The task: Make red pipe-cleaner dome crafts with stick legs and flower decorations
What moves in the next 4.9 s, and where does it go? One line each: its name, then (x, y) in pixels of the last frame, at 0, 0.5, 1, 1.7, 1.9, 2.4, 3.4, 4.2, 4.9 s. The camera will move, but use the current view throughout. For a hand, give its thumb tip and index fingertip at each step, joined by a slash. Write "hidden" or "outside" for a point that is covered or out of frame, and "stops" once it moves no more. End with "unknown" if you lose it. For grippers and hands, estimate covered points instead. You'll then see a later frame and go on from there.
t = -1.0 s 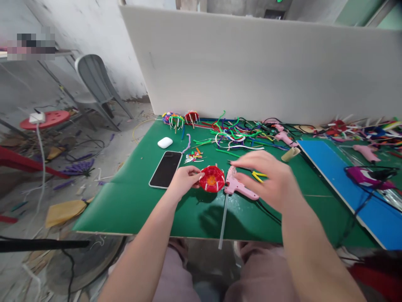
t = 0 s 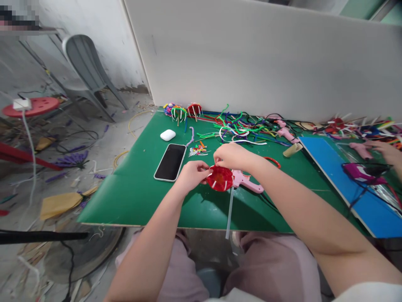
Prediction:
red pipe-cleaner dome: (220, 179) (219, 179) (216, 176) (214, 172) (214, 172) (214, 172) (218, 180) stops
short wooden stick: hidden hidden hidden hidden hidden (262, 135) (240, 155) (236, 164) (247, 158)
right hand: (219, 162)/(218, 165) (218, 165)/(217, 167) (231, 155)/(228, 155) (255, 142)/(255, 139) (255, 143)/(256, 139) (262, 134)/(260, 132) (242, 155)/(245, 138) (236, 169)/(229, 155) (247, 153)/(246, 153)

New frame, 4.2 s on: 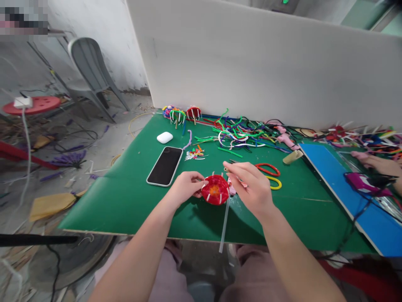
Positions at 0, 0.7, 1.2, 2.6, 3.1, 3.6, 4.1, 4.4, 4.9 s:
red pipe-cleaner dome: (215, 190) (216, 190) (215, 190) (216, 192) (215, 193) (215, 193) (215, 193) (212, 188) (209, 183)
short wooden stick: (232, 172) (245, 165) (241, 157) (217, 186) (213, 190) (214, 190) (214, 190) (254, 176) (253, 182)
right hand: (232, 177)/(224, 162) (244, 160)/(243, 160) (244, 164)/(238, 160) (221, 181)/(219, 185) (215, 187)/(216, 191) (215, 187)/(216, 191) (215, 187)/(216, 191) (248, 167)/(255, 176) (239, 195)/(243, 187)

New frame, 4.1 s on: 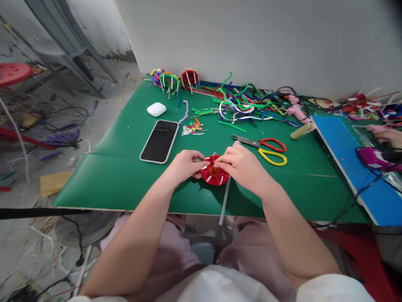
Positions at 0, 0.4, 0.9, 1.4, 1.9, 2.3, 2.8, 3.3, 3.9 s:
red pipe-cleaner dome: (215, 170) (211, 165) (208, 160) (211, 162) (212, 166) stops
pink hot glue gun: (237, 145) (237, 145) (237, 160) (239, 159) (243, 156) (233, 158) stops
short wooden stick: (214, 167) (259, 151) (258, 158) (257, 164) hidden hidden hidden hidden hidden
left hand: (212, 163)/(208, 164) (206, 158)/(203, 159) (203, 154)/(200, 156) (204, 155)/(202, 157) (208, 158)/(205, 160) stops
right hand: (215, 164)/(216, 168) (253, 141)/(261, 151) (240, 172)/(245, 164) unknown

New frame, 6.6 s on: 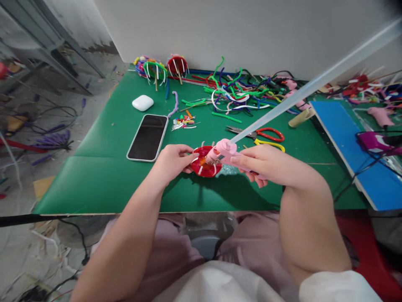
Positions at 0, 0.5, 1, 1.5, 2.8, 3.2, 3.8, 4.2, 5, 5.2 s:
red pipe-cleaner dome: (206, 163) (206, 163) (206, 163) (206, 162) (206, 163) (206, 163) (205, 160) (191, 159) stops
pink hot glue gun: (224, 151) (223, 153) (228, 146) (253, 137) (224, 149) (242, 137) (287, 97) (228, 131) (225, 140) (225, 140)
left hand: (201, 155)/(197, 156) (201, 155)/(197, 157) (201, 155)/(196, 157) (202, 154)/(197, 156) (201, 154)/(198, 156) (201, 154)/(197, 156) (199, 152)/(195, 154) (187, 151)/(183, 152) stops
right hand: (230, 157)/(248, 173) (228, 159)/(247, 176) (231, 154)/(246, 175) (256, 142)/(258, 164) (231, 153)/(244, 169) (250, 139)/(254, 160) (285, 107)/(274, 124) (236, 140)/(232, 127) (256, 152)/(256, 153) (255, 155)/(255, 156)

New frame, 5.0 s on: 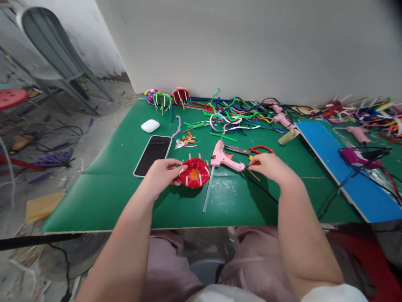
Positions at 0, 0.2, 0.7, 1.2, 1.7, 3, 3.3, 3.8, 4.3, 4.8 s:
red pipe-cleaner dome: (194, 173) (194, 173) (195, 173) (196, 175) (199, 177) stops
short wooden stick: (252, 174) (254, 172) (247, 158) (241, 161) (233, 158) (199, 174) stops
left hand: (191, 166)/(186, 168) (191, 166)/(186, 168) (192, 166)/(187, 168) (193, 167)/(189, 170) (194, 170)/(191, 171) stops
right hand: (251, 167)/(251, 169) (250, 170)/(250, 171) (246, 160)/(247, 161) (239, 166)/(237, 158) (232, 153)/(228, 142) (204, 168)/(197, 167) (204, 168)/(197, 167) (203, 169)/(198, 169) stops

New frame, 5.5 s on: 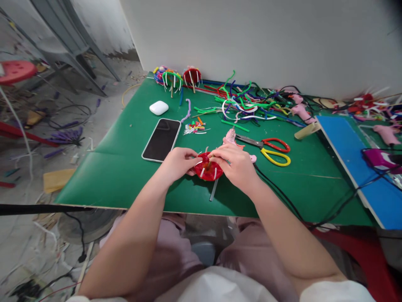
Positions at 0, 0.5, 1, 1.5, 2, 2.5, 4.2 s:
pink hot glue gun: (230, 140) (230, 140) (230, 140) (230, 140) (230, 140) (233, 147) (327, 170)
left hand: (204, 160)/(202, 161) (203, 159)/(202, 161) (204, 160)/(202, 161) (192, 149)/(189, 148) (212, 155)/(211, 151) (213, 155)/(212, 156) (210, 158)/(208, 155)
right hand: (212, 158)/(208, 160) (211, 157)/(208, 160) (213, 157)/(208, 155) (212, 156)/(207, 149) (211, 158)/(211, 149) (237, 161)/(236, 150) (322, 180)/(311, 169)

